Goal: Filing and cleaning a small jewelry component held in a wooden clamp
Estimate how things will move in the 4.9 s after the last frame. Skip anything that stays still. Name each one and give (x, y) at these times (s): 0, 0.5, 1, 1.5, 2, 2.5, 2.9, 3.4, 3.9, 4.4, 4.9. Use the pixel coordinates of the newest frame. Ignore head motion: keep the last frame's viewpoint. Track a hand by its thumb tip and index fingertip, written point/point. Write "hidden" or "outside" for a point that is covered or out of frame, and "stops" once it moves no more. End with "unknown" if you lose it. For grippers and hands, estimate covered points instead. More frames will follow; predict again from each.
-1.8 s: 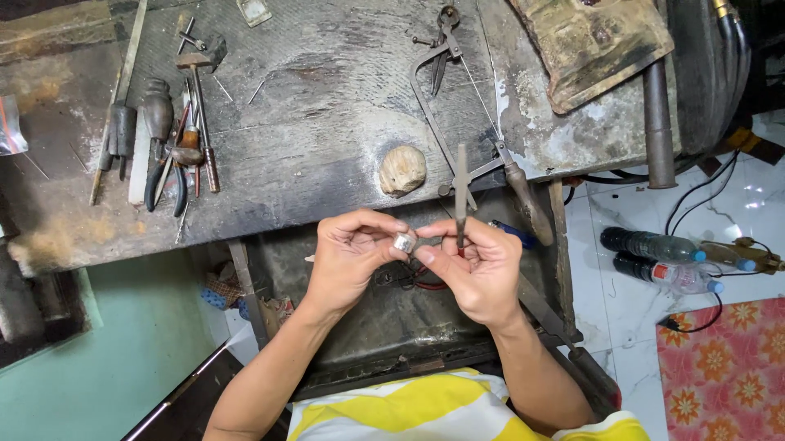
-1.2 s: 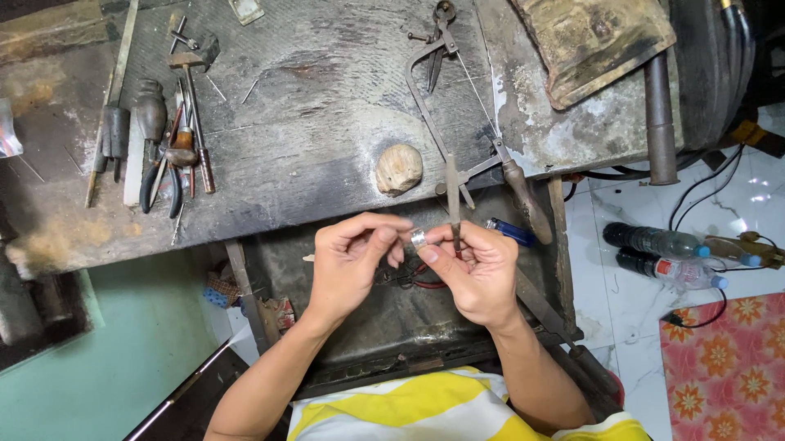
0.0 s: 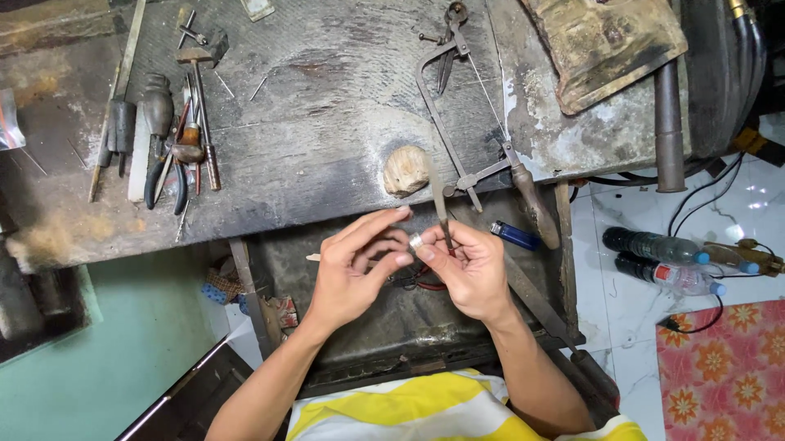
small silver ring: (415, 241) (397, 181) (412, 176) (415, 182) (415, 172) (415, 175) (417, 173) (411, 167) stops
small tapered metal hand file: (439, 206) (433, 193) (428, 196) (421, 187) (426, 185) (420, 178) (421, 173) (421, 193) (423, 196) (422, 185) (415, 161)
left hand: (411, 254)/(407, 214) (400, 187)/(397, 184) (412, 180)/(410, 167) (407, 173)/(411, 175) (412, 169)/(413, 166) (413, 178)/(415, 166) (417, 174)/(415, 172) (424, 169)/(403, 166) (425, 164)/(394, 160) (426, 160)/(390, 160) (419, 158)/(388, 154)
right hand: (420, 246)/(420, 244) (452, 242)/(441, 212) (443, 248)/(440, 219) (434, 232)/(430, 205) (443, 232)/(437, 203) (435, 228)/(429, 202) (435, 222)/(430, 194) (435, 250)/(430, 225) (438, 254)/(436, 225) (436, 239)/(434, 209) (430, 215)/(418, 187)

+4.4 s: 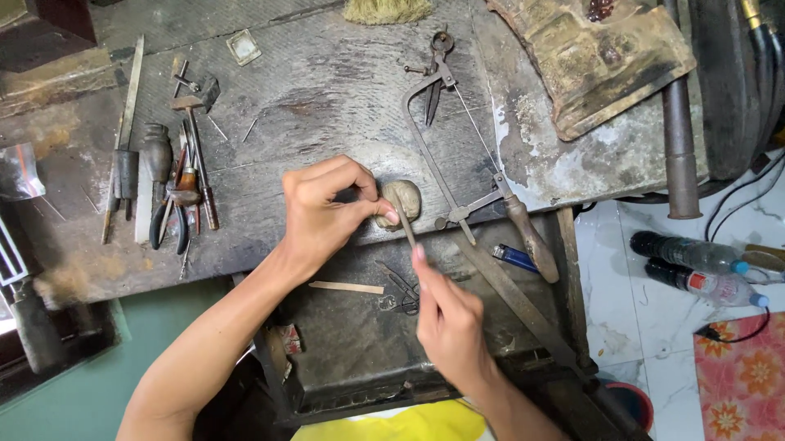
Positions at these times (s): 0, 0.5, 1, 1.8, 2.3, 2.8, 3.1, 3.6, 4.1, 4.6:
small tapered metal hand file: (406, 225) (399, 202) (388, 180) (400, 211) (391, 188) (387, 183) (405, 228) (401, 211) (393, 187) (387, 179)
left hand: (406, 205)/(368, 207) (399, 202)/(366, 201) (398, 200)/(367, 201) (399, 192)/(359, 203) stops
right hand: (423, 280)/(418, 252) (415, 255)/(402, 229) (405, 234)/(390, 214) (409, 264)/(406, 239) (408, 248)/(400, 220) (411, 242)/(394, 221) (415, 285)/(405, 265) (413, 268)/(400, 248) (405, 248)/(395, 227) (409, 241)/(393, 220)

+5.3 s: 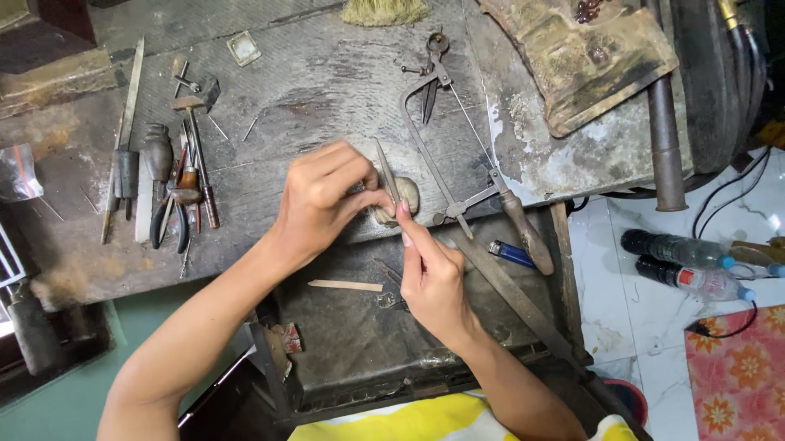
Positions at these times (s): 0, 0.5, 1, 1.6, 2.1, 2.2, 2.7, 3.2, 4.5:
small tapered metal hand file: (388, 176) (390, 178) (402, 226) (401, 206) (390, 185) (386, 176) (390, 184) (385, 177) (405, 223)
left hand: (399, 193)/(369, 192) (396, 209)/(391, 201) (403, 212)/(387, 199) (404, 212)/(395, 202) (406, 212)/(395, 203) (402, 208)/(392, 200) (403, 205)/(385, 199) (403, 202)/(384, 195) (398, 200)/(387, 192)
right hand: (411, 239)/(398, 217) (410, 238)/(398, 216) (410, 281)/(409, 257) (413, 266)/(402, 245) (412, 245)/(396, 222) (406, 235)/(390, 208) (407, 243)/(397, 217) (407, 241)/(394, 213) (417, 280)/(408, 256)

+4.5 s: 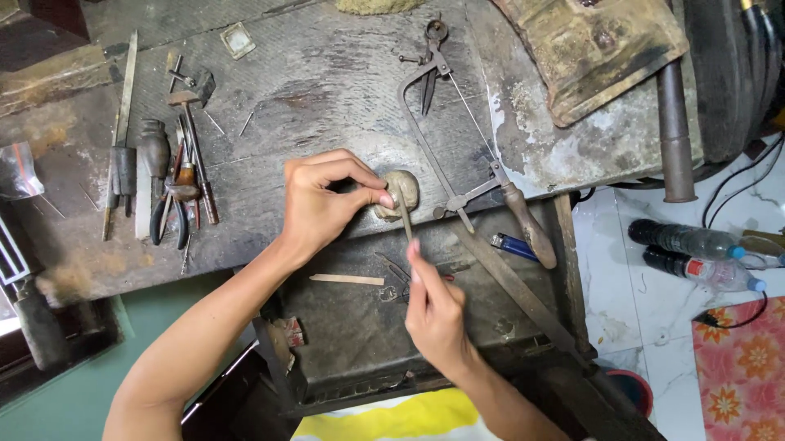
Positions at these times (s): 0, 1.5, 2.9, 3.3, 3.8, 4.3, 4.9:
small tapered metal hand file: (405, 217) (406, 219) (406, 218) (408, 226) (408, 225) (408, 221) (392, 181)
right hand: (417, 274)/(408, 250) (419, 272)/(407, 252) (417, 275)/(412, 251) (425, 284)/(411, 263) (425, 284)/(412, 261) (420, 276)/(416, 251) (408, 239)/(398, 213)

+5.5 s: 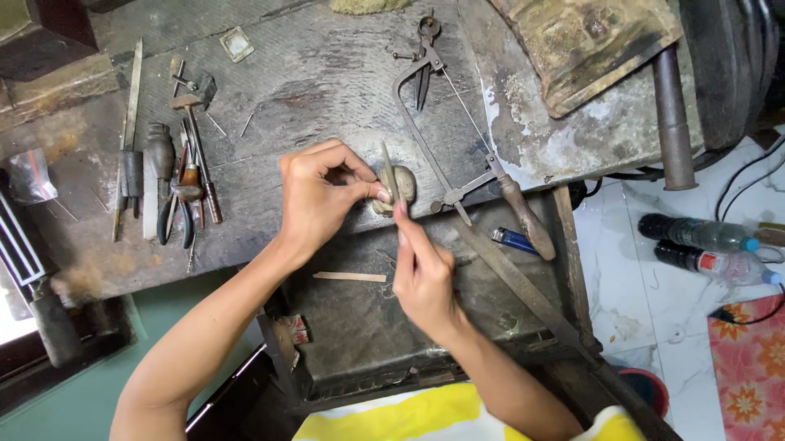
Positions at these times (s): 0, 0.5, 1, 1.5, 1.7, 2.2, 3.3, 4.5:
small tapered metal hand file: (390, 176) (396, 188) (399, 203) (399, 212) (390, 178) (386, 162) (398, 201) (387, 169)
right hand: (404, 236)/(393, 211) (402, 245)/(393, 221) (401, 257)/(394, 236) (401, 265)/(395, 242) (401, 240)/(392, 217) (397, 225)/(390, 200) (404, 260)/(396, 235) (405, 247)/(394, 222)

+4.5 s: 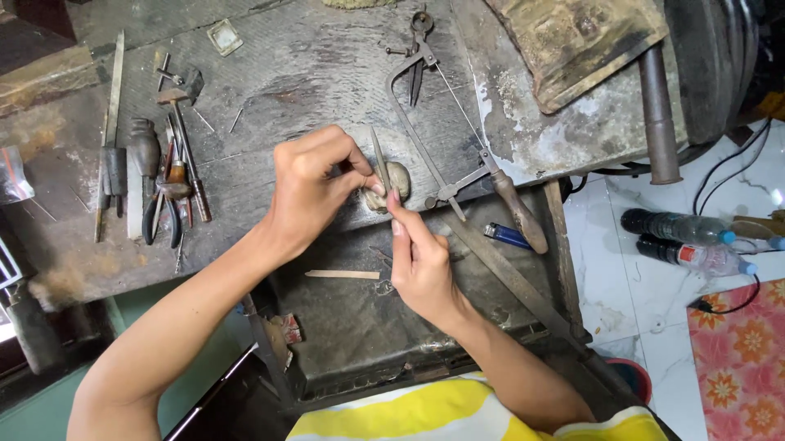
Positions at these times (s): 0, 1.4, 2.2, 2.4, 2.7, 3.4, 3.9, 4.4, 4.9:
small tapered metal hand file: (381, 164) (432, 210) (395, 204) (386, 175) (394, 215) (381, 159) (388, 183) (393, 207) (393, 210)
left hand: (387, 177)/(364, 176) (373, 194)/(375, 185) (387, 196)/(377, 187) (388, 193)/(377, 187) (389, 193)/(375, 189) (382, 189)/(373, 182) (386, 187)/(369, 186) (390, 193)/(367, 187) (385, 194)/(372, 181)
right hand: (401, 243)/(390, 217) (443, 252)/(438, 224) (409, 263)/(404, 238) (397, 234)/(391, 205) (401, 270)/(399, 247) (396, 226)/(385, 201) (395, 246)/(391, 214) (397, 263)/(393, 242) (401, 265)/(392, 242)

